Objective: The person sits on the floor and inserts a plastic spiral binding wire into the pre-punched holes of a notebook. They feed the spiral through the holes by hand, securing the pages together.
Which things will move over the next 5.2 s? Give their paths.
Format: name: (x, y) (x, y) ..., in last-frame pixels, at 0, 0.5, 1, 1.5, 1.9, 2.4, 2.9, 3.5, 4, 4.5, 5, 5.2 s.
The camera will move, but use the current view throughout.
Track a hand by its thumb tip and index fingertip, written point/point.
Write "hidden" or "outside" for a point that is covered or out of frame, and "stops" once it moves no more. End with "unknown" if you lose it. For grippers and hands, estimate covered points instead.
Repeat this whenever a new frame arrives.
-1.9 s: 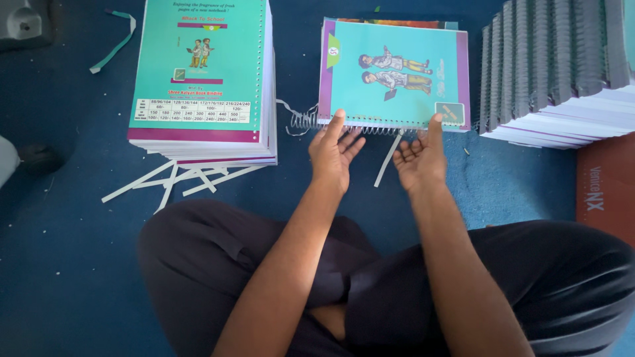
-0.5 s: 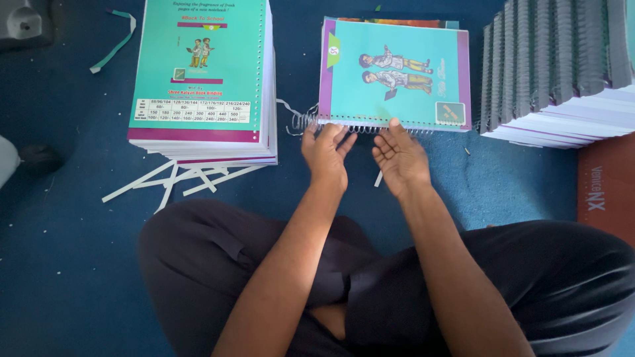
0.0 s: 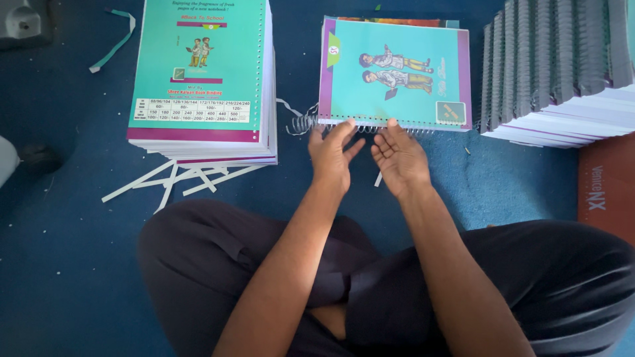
left hand: (350, 121)/(336, 114) (347, 120)/(338, 117) (332, 118)/(336, 118) (332, 113)/(335, 124) (337, 114)/(338, 126) (342, 121)/(339, 119) (341, 116)/(340, 125) (341, 115)/(339, 117) (341, 122)/(340, 116) (344, 118)/(341, 121) (343, 123)/(342, 117) (343, 117)/(341, 122)
right hand: (392, 121)/(391, 125) (403, 125)/(403, 128) (414, 121)/(404, 125) (413, 123)/(404, 125) (423, 120)/(411, 127) (432, 121)/(418, 133) (437, 132)/(428, 129) (444, 120)/(432, 123) (446, 118)/(431, 130) (423, 117)/(410, 120) (409, 114)/(401, 121) (393, 123)/(391, 120)

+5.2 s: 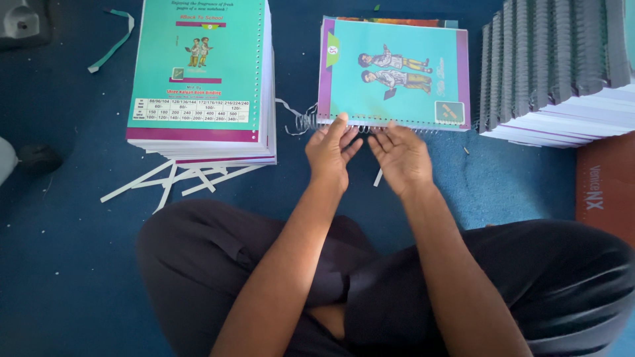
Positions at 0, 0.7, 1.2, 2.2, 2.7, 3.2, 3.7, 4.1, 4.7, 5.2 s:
left hand: (343, 117)/(342, 122) (339, 115)/(341, 125) (345, 120)/(341, 122) (342, 124)/(333, 117) (341, 117)/(335, 119) (336, 115)/(337, 125) (332, 114)/(338, 127) (331, 113)/(337, 127) (333, 115)/(338, 124) (340, 122)/(338, 119)
right hand: (394, 124)/(392, 121) (397, 132)/(396, 127) (403, 124)/(397, 126) (414, 120)/(413, 127) (408, 125)/(410, 125) (423, 125)/(411, 126) (441, 128)/(429, 128) (443, 133)/(433, 129) (447, 125)/(438, 128) (451, 118)/(428, 131)

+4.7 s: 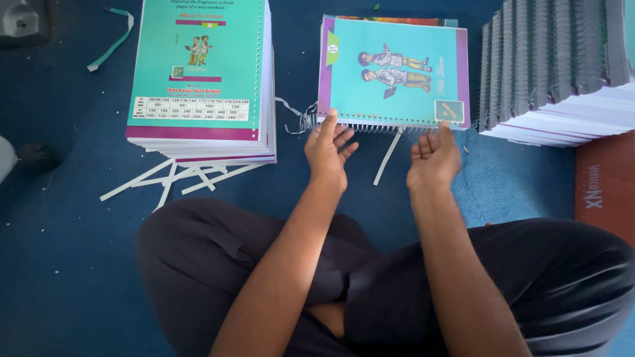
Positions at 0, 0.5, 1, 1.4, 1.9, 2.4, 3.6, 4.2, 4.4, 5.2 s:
left hand: (333, 113)/(338, 122) (340, 120)/(338, 117) (339, 111)/(338, 116) (342, 118)/(337, 118) (339, 119)/(334, 114) (336, 107)/(339, 119) (346, 115)/(344, 121) (350, 117)/(349, 118) (346, 114)/(347, 121) (340, 118)/(341, 117)
right hand: (448, 123)/(438, 126) (452, 116)/(428, 130) (407, 122)/(407, 121) (409, 117)/(406, 118) (401, 121)/(406, 118) (392, 124)/(395, 116) (390, 123)/(386, 120) (398, 119)/(388, 125) (399, 121)/(399, 118) (409, 113)/(403, 121)

